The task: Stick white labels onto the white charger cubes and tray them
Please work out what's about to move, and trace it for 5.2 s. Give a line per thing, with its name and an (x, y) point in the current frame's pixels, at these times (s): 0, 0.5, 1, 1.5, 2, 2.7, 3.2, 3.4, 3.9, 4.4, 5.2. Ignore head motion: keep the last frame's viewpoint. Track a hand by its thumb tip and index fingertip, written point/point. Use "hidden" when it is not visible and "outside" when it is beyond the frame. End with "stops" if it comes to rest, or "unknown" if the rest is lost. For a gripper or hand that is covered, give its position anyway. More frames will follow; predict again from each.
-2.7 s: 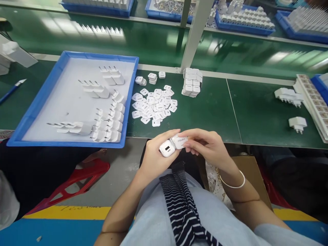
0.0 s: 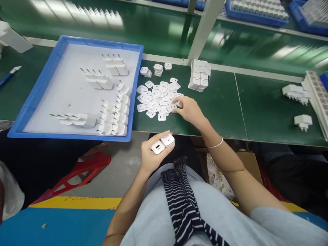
pair of white charger cubes: (163, 143) (165, 135) (178, 135) (180, 135) (179, 137) (179, 140) (176, 143) (179, 147) (172, 147) (161, 151) (74, 101)
white square label: (168, 140) (169, 130) (182, 127) (183, 128) (184, 132) (183, 135) (182, 139) (185, 143) hidden hidden hidden
white square label: (177, 105) (179, 124) (177, 139) (178, 140) (177, 141) (175, 145) (170, 147) (173, 151) hidden hidden hidden
left hand: (173, 146)/(170, 133) (174, 136)/(162, 118) (191, 139)/(170, 113) (191, 140)/(170, 113) (188, 141)/(169, 117) (190, 147)/(171, 122) (188, 149)/(180, 126) (189, 151)/(189, 133) (173, 156)/(181, 135) (161, 156)/(171, 140) (40, 152)/(19, 136)
right hand: (174, 111)/(172, 105) (180, 125)/(181, 123) (178, 140)/(175, 134) (178, 142)/(175, 135) (177, 144)/(175, 132) (178, 144)/(181, 125) (187, 134)/(174, 133) (187, 138)/(173, 140) (180, 153)/(164, 128) (170, 157)/(157, 135) (88, 116)/(62, 101)

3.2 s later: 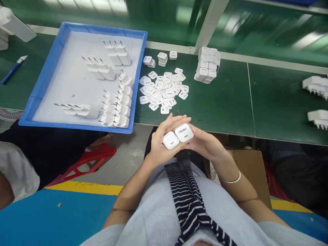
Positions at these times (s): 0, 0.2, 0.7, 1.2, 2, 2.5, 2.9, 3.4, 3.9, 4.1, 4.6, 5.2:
pair of white charger cubes: (178, 137) (181, 141) (173, 140) (162, 144) (75, 91) (81, 94) (81, 106) hidden hidden hidden hidden hidden
row of white chargers: (80, 110) (80, 110) (80, 110) (80, 110) (80, 110) (80, 116) (84, 120) (89, 124) stops
row of white chargers: (101, 70) (101, 70) (101, 70) (101, 70) (101, 70) (101, 70) (101, 70) (103, 73) (105, 76) (110, 83) (101, 90) hidden
left hand: (190, 143)/(182, 118) (191, 145)/(192, 127) (173, 150)/(183, 128) (161, 149)/(172, 133) (43, 140)/(23, 123) (97, 118)/(67, 106) (100, 130)/(73, 106) (91, 131)/(63, 101) (59, 104)/(89, 103) (44, 92)/(86, 98) (73, 75)/(94, 87) (88, 75)/(109, 92)
right hand: (189, 127)/(176, 127) (189, 132)/(175, 133) (181, 147)/(166, 121) (170, 151)/(158, 128) (90, 106)/(64, 90) (99, 105)/(69, 102) (93, 119)/(72, 112) (47, 101)/(57, 101) (100, 90)/(91, 77) (107, 95)/(98, 85) (94, 98)/(95, 89) (103, 81)/(110, 81)

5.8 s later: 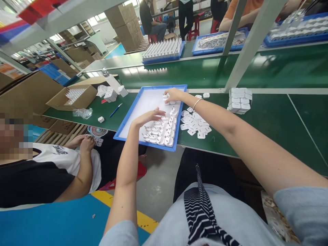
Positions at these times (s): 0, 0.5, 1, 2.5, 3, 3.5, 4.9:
row of white chargers: (168, 98) (151, 116) (152, 121) hidden hidden hidden hidden
pair of white charger cubes: hidden hidden hidden hidden outside outside (313, 103)
left hand: (162, 109)/(166, 114) (149, 112)/(152, 113) (149, 118)/(150, 123) (142, 105)/(148, 114) (214, 148)/(214, 145) (220, 125)/(221, 124) (220, 128)/(217, 125)
right hand: (166, 104)/(165, 95) (153, 124)/(150, 116) (150, 123)/(149, 111) (164, 100)/(162, 104) (264, 133)/(255, 134) outside outside

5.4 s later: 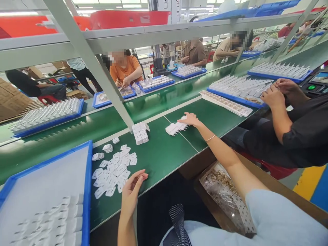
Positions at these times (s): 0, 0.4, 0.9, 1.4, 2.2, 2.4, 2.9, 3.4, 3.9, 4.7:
pair of white charger cubes: (171, 130) (168, 133) (155, 172) (110, 227) (86, 224) (104, 211) (136, 189) (148, 188) (141, 191) (123, 193)
white square label: hidden hidden hidden hidden (123, 173) (128, 179) (154, 168) (159, 173) (151, 173) (150, 176)
white square label: hidden hidden hidden hidden hidden (125, 183) (149, 171) (149, 173) (149, 175) (134, 178)
left hand: (142, 176)/(144, 172) (146, 178)/(149, 173) (147, 206)/(141, 190) (141, 207)/(134, 194) (123, 207)/(117, 194) (133, 201)/(130, 186) (157, 189)/(150, 175) (163, 194)/(162, 178) (161, 195)/(156, 177) (148, 189)/(140, 176)
right hand: (180, 119)/(185, 113) (165, 131)/(173, 125) (159, 168)/(165, 152) (141, 217)/(138, 196) (116, 178)/(128, 175) (125, 184)/(135, 179) (154, 170)/(152, 165) (158, 173)/(156, 173) (152, 171)/(159, 176) (151, 176)/(150, 173)

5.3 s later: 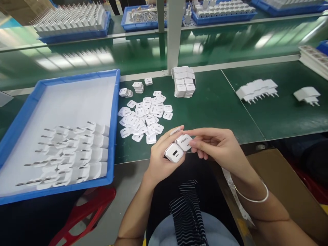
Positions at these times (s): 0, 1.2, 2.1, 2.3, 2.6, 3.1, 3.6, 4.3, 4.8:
pair of white charger cubes: (179, 148) (181, 148) (181, 157) (182, 154) (180, 154) (182, 155) (184, 156) (186, 157) (187, 153)
white square label: (185, 142) (187, 142) (189, 154) (189, 150) hidden hidden hidden hidden (193, 144)
white square label: (175, 131) (177, 132) (184, 140) (197, 127) (189, 157) (183, 157) (186, 158) (188, 159) (185, 157)
left hand: (183, 151)/(187, 133) (185, 151)/(189, 133) (190, 167)/(194, 147) (191, 163)/(194, 142) (195, 162)/(197, 140) (197, 160)/(197, 141) (199, 160)/(201, 142) (202, 160)/(204, 149) (199, 159)/(200, 142)
right hand: (189, 142)/(182, 135) (186, 141)/(193, 133) (187, 139)/(188, 140) (201, 126)/(202, 129) (192, 153)/(189, 153) (186, 153)/(185, 153) (188, 154)/(187, 155) (189, 155)/(191, 157) (187, 152)/(193, 144)

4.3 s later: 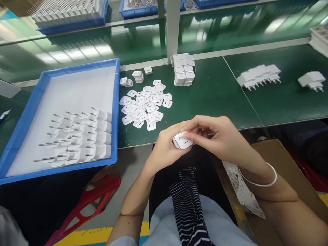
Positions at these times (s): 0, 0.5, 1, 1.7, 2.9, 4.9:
pair of white charger cubes: (182, 140) (184, 136) (183, 133) (175, 151) (94, 105) (103, 93)
white square label: hidden (189, 128) (188, 129) (185, 147) hidden hidden
white square label: (183, 140) (180, 139) (175, 137) (167, 154) hidden hidden
left hand: (197, 142)/(199, 132) (194, 142)/(196, 125) (192, 141)/(190, 122) (191, 161)/(190, 135) (44, 190)/outside (152, 149)/(140, 134)
right hand: (184, 136)/(186, 138) (182, 134)/(188, 126) (191, 127)/(189, 117) (187, 134)/(173, 136) (119, 110)/(90, 97) (238, 81)/(256, 71)

